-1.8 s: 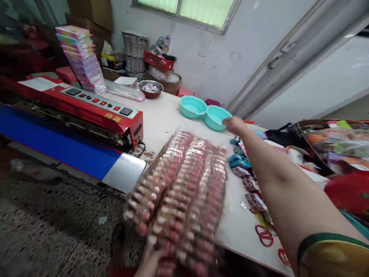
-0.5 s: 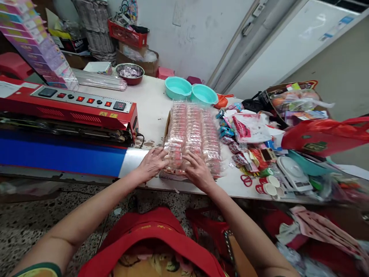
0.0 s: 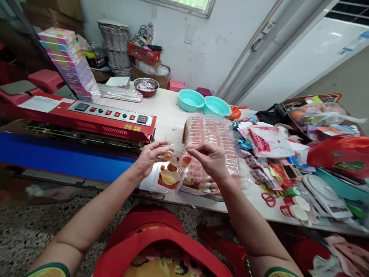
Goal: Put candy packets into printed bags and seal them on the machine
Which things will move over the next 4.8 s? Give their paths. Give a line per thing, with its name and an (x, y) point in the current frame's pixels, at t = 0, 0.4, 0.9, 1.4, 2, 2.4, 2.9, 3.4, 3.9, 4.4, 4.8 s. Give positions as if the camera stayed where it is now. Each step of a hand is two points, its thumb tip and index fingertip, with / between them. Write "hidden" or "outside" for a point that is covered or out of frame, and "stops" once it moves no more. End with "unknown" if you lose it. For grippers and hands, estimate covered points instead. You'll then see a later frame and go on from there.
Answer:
clear bag of fries-shaped candy: (171, 169) (136, 168) (136, 159) (116, 156) (85, 151) (85, 151) hidden hidden hidden hidden hidden
clear bag of fries-shaped candy: hidden hidden hidden hidden (199, 160) (156, 176) (137, 172) (102, 160) (102, 160) (102, 160) hidden
clear bag of fries-shaped candy: hidden hidden hidden hidden hidden hidden hidden (194, 152) (158, 102) (137, 152) (122, 158)
left hand: (171, 149)/(171, 144) (151, 154)/(150, 156) (144, 153)/(143, 154) unknown
right hand: (188, 150)/(190, 152) (161, 157)/(165, 159) (154, 152)/(161, 151) (172, 171)/(177, 162) (206, 166)/(206, 167) (164, 155)/(167, 156) (150, 147)/(154, 148) (202, 176)/(204, 176) (180, 149)/(182, 150) (152, 148)/(157, 150) (178, 167)/(186, 156)

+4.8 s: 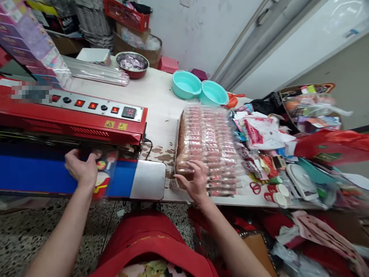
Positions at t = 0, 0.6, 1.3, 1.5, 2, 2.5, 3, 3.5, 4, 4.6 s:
clear bag of fries-shaped candy: (101, 175) outside outside outside hidden hidden hidden hidden hidden hidden
clear bag of fries-shaped candy: (186, 167) (198, 174) (142, 191) (140, 192) (127, 183) (75, 177) (75, 177) (75, 177) hidden hidden
clear bag of fries-shaped candy: hidden hidden hidden hidden hidden (188, 162) (162, 192) (127, 185) (79, 181) outside
clear bag of fries-shaped candy: hidden hidden hidden hidden hidden hidden hidden hidden (191, 157) (171, 172)
left hand: (99, 153)/(87, 149) (185, 165)/(178, 164) (149, 177)/(143, 164) (141, 160)/(140, 160) (129, 156)/(126, 155) (125, 157)/(115, 150) (171, 149)/(169, 148) (133, 155)/(130, 155) (104, 152)/(86, 146) (170, 169)/(168, 155)
right hand: (175, 173)/(185, 161) (208, 169)/(207, 169) (156, 159)/(159, 159) (151, 162)/(155, 162) (139, 149)/(144, 149) (197, 162)/(200, 164) (186, 159)/(187, 158) (143, 153)/(149, 150) (199, 155)/(203, 156) (196, 148)/(199, 151)

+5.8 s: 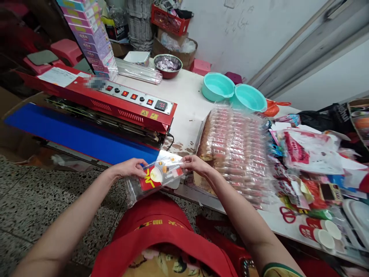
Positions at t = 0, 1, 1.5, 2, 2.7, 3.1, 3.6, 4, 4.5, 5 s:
clear bag of fries-shaped candy: (157, 175) (163, 168) stops
left hand: (148, 176)/(151, 168) (162, 181)/(163, 164) (162, 181)/(164, 165) (168, 180)/(167, 164) (172, 173)/(173, 177) (173, 174)/(173, 179) (159, 167)/(160, 165) (166, 168)/(172, 159) (170, 163)/(170, 163) (169, 163)/(170, 162)
right hand: (179, 165)/(180, 165) (180, 163)/(177, 162) (179, 164)/(178, 157) (179, 163)/(179, 163) (175, 175)/(176, 176) (175, 175)/(177, 180) (175, 161)/(179, 159) (176, 160)/(187, 151) (182, 158)/(182, 154) (185, 158)/(185, 156)

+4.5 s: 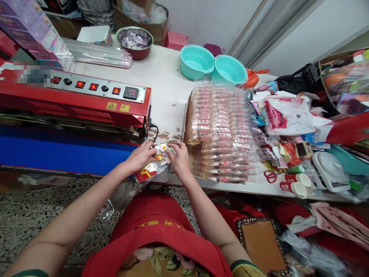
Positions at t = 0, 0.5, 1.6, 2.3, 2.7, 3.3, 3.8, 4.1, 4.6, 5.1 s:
clear bag of fries-shaped candy: (151, 165) (150, 166) (141, 176) (144, 175) (133, 166) (80, 159) (80, 159) (80, 159) (80, 159) hidden
clear bag of fries-shaped candy: hidden hidden hidden hidden hidden (206, 134) hidden (170, 161) (132, 163) (85, 157)
left hand: (155, 159)/(155, 158) (154, 159)/(155, 158) (161, 146)/(161, 147) (147, 144)/(144, 143) (137, 141)/(131, 138) (121, 138)/(110, 132) (197, 120)/(190, 110) (156, 126)/(156, 132) (137, 141)/(134, 142) unknown
right hand: (167, 150)/(167, 146) (171, 150)/(171, 147) (159, 152)/(158, 152) (156, 150)/(160, 149) (148, 136)/(154, 135) (209, 135)/(213, 135) (218, 121)/(217, 119) (175, 133)/(176, 132) (146, 134)/(152, 133) (203, 129)/(207, 127)

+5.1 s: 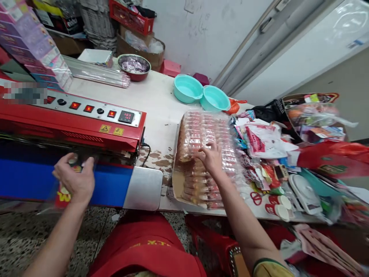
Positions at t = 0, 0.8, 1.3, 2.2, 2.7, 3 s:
clear bag of fries-shaped candy: (68, 191) outside outside hidden hidden hidden
clear bag of fries-shaped candy: (189, 154) (148, 193) (120, 191) hidden hidden hidden
clear bag of fries-shaped candy: hidden hidden hidden (175, 177) (135, 197) (117, 190)
right hand: (194, 153)/(197, 151) (162, 165)/(164, 163) (135, 155)/(141, 153) (192, 156)/(191, 154) (145, 163)/(150, 158) (133, 153)/(139, 153)

